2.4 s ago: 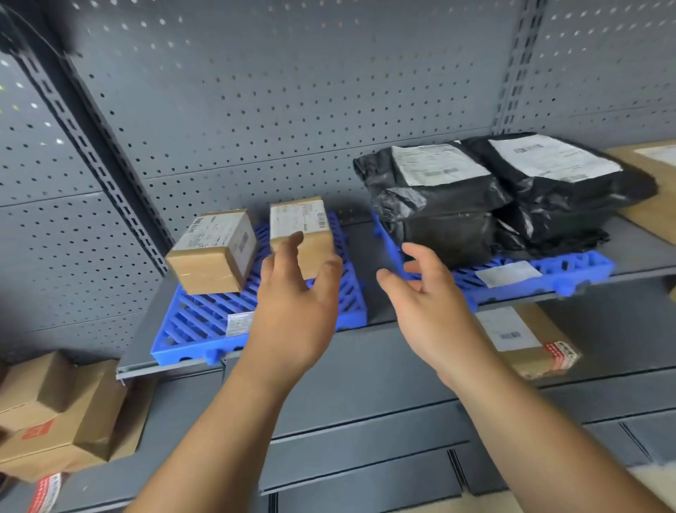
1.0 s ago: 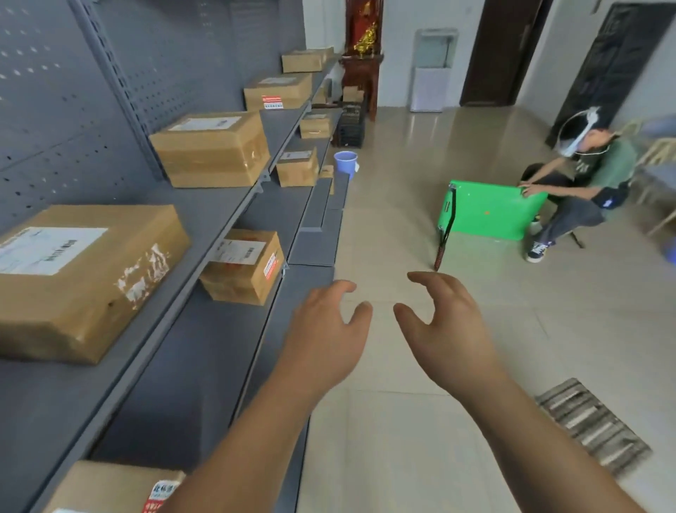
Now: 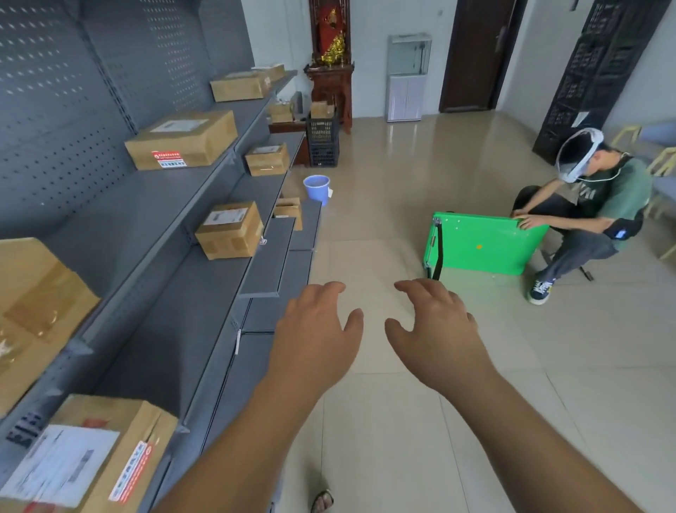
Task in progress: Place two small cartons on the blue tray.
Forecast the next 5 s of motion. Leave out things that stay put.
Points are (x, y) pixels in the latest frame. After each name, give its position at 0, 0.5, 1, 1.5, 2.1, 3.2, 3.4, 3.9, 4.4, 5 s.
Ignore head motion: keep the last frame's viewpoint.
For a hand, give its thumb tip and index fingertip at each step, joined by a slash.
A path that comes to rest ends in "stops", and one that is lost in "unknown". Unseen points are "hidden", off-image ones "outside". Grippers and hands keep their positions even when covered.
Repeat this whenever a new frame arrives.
left hand: (356, 307)/(342, 284) (343, 196)/(337, 185) (365, 147)/(359, 142) (349, 122)/(343, 119) (348, 99)/(345, 97) (343, 75)/(340, 74) (338, 70)/(334, 71) (318, 65)/(312, 63) (291, 60)/(285, 58) (277, 64)/(268, 60)
right hand: (389, 319)/(395, 282) (369, 204)/(379, 190) (383, 149)/(389, 143) (361, 122)/(365, 118) (359, 101)/(364, 98) (351, 73)/(355, 72) (344, 71)/(346, 69) (320, 63)/(318, 62) (294, 59)/(288, 56) (278, 59)/(273, 59)

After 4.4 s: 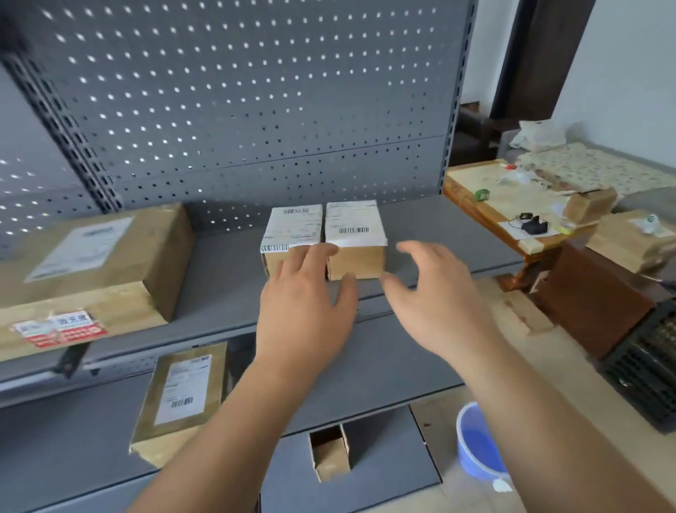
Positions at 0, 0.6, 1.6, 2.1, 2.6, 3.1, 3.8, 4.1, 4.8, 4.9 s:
small brown carton with white label: (292, 237) (298, 231) (296, 235) (258, 235) (108, 282) outside hidden hidden hidden hidden
small brown carton with white label: (355, 239) (352, 229) (363, 226) (337, 207) (231, 227) outside outside hidden hidden hidden
left hand: (345, 276)/(334, 252) (318, 245)/(307, 219) (323, 250)/(299, 219) (297, 244)/(257, 215) (178, 291)/(91, 261) outside unknown
right hand: (387, 271)/(398, 240) (335, 231)/(336, 218) (349, 249)/(357, 227) (339, 226)/(341, 207) (235, 248)/(223, 214) outside unknown

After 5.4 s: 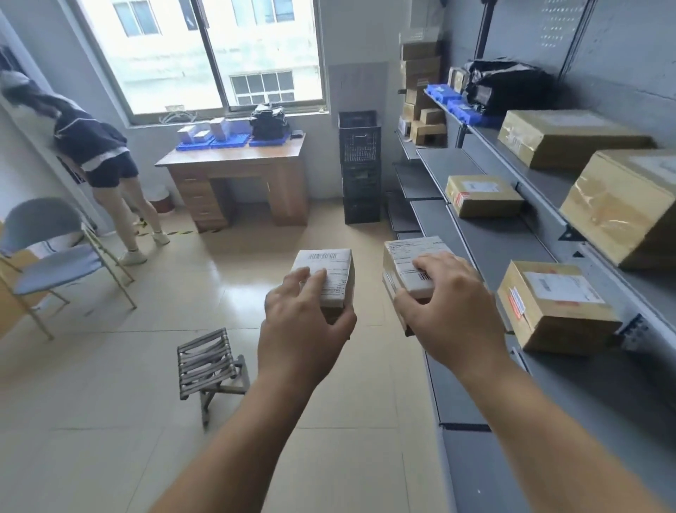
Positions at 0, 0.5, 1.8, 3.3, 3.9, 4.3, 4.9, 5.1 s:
small brown carton with white label: (324, 279) (317, 197) (333, 111) (390, 73) (424, 55) (446, 44) (463, 47) (463, 48)
small brown carton with white label: (416, 275) (372, 186) (361, 105) (407, 66) (433, 53) (453, 50) (470, 54) (471, 55)
left hand: (348, 305)/(321, 270) (334, 205)/(314, 187) (343, 112)/(333, 105) (393, 73)/(391, 68) (422, 58)/(425, 51) (442, 49)/(449, 41) (458, 51)/(467, 42) (458, 51)/(468, 44)
right hand: (403, 291)/(415, 265) (364, 195)/(371, 181) (356, 108)/(360, 103) (402, 67)/(409, 65) (426, 54)/(434, 49) (444, 51)/(453, 45) (462, 52)/(472, 48) (462, 53)/(472, 49)

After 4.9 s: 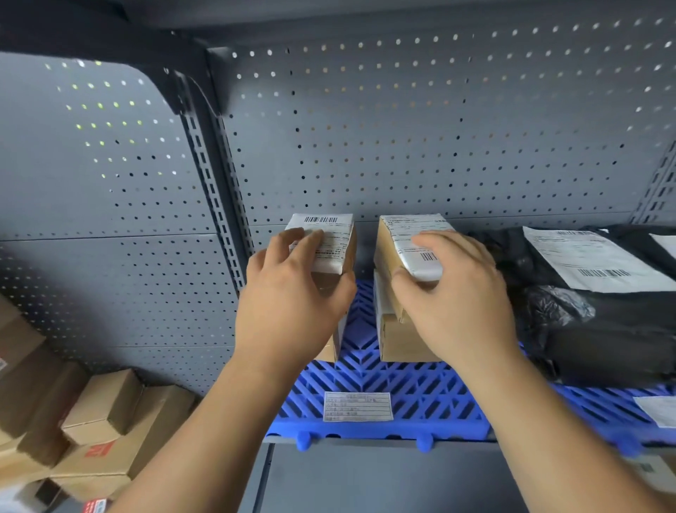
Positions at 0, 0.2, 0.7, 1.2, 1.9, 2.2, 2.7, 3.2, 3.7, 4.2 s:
small brown carton with white label: (322, 250) (320, 252) (316, 258) (307, 270) (311, 272) (323, 272) (331, 272) (329, 270) stops
small brown carton with white label: (416, 259) (406, 258) (398, 264) (403, 268) (417, 272) (413, 272) (410, 272) (407, 271) (404, 269) (404, 267)
small brown carton with white label: (332, 336) (332, 336) (332, 336) (332, 336) (304, 332) (316, 332) (328, 333) stops
left hand: (349, 271)/(319, 229) (348, 271)/(317, 231) (344, 267)/(312, 236) (264, 235)/(276, 221) (257, 265)/(303, 263) (270, 269)/(307, 266) (279, 270)/(311, 263) (304, 296)/(309, 268) (294, 293)/(309, 270) (297, 292)/(310, 274)
right hand: (401, 271)/(413, 242) (388, 271)/(401, 244) (379, 255)/(393, 241) (443, 234)/(448, 210) (486, 267)/(433, 262) (477, 272)/(426, 266) (459, 274)/(417, 269) (433, 281)/(425, 261) (394, 302)/(416, 267) (399, 299)/(419, 262)

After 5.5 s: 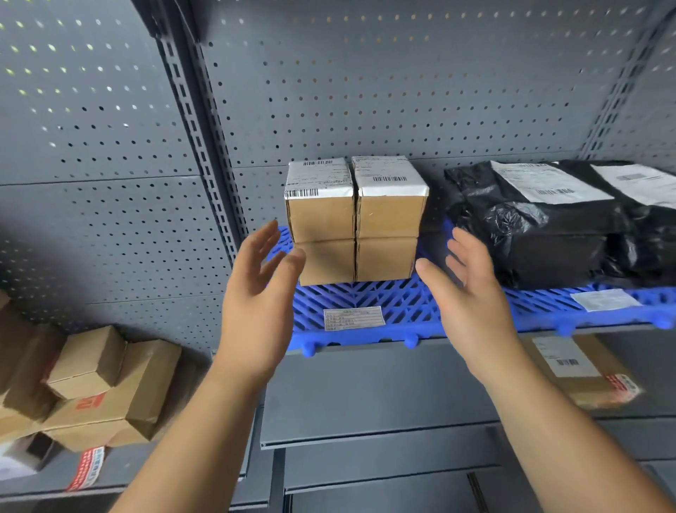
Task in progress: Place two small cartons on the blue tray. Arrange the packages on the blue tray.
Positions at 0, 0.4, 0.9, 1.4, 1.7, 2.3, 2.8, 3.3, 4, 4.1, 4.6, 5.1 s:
stack of black plastic mailer packages: (581, 222) (581, 222) (581, 222) (581, 222) (581, 222) (595, 221) (584, 221) (574, 216) (584, 215) (583, 216) (585, 213) (611, 209)
left hand: (292, 254)/(279, 219) (384, 275)/(377, 238) (603, 254)/(592, 214) (609, 236)/(588, 207) (530, 189)/(517, 173) (475, 194)/(478, 192) (489, 195)/(504, 191) (512, 196)/(522, 198) (560, 242)/(545, 226) (555, 243)/(547, 230) (570, 241)/(575, 241) (598, 209)/(519, 166)
right hand: (418, 261)/(451, 223) (511, 295)/(548, 241) outside outside outside outside outside/(666, 194) outside/(627, 197) outside/(672, 178) outside/(671, 177) (662, 226)/(670, 170) outside

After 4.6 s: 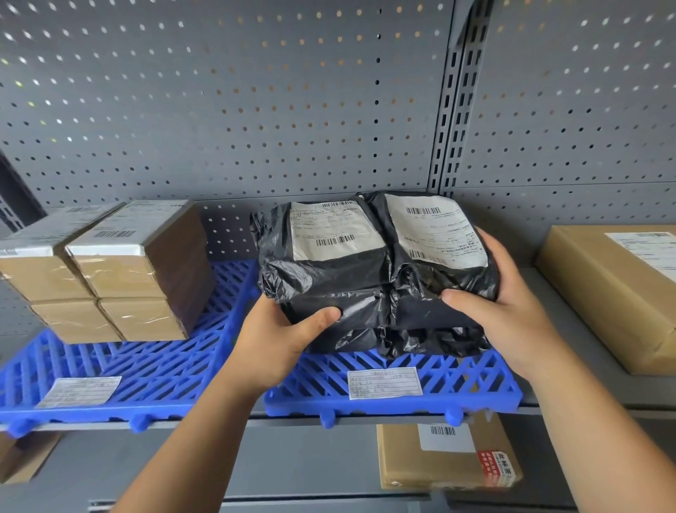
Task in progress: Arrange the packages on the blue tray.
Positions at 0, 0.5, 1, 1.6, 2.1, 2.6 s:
left hand: (336, 311)/(334, 313) (300, 287)/(266, 222) (309, 267)/(303, 224) (330, 306)/(312, 265) (330, 308)/(315, 273) (309, 319)/(284, 264)
right hand: (445, 298)/(465, 227) (486, 252)/(479, 215) (460, 260)/(462, 211) (435, 297)/(464, 233) (430, 297)/(461, 233) (430, 317)/(486, 246)

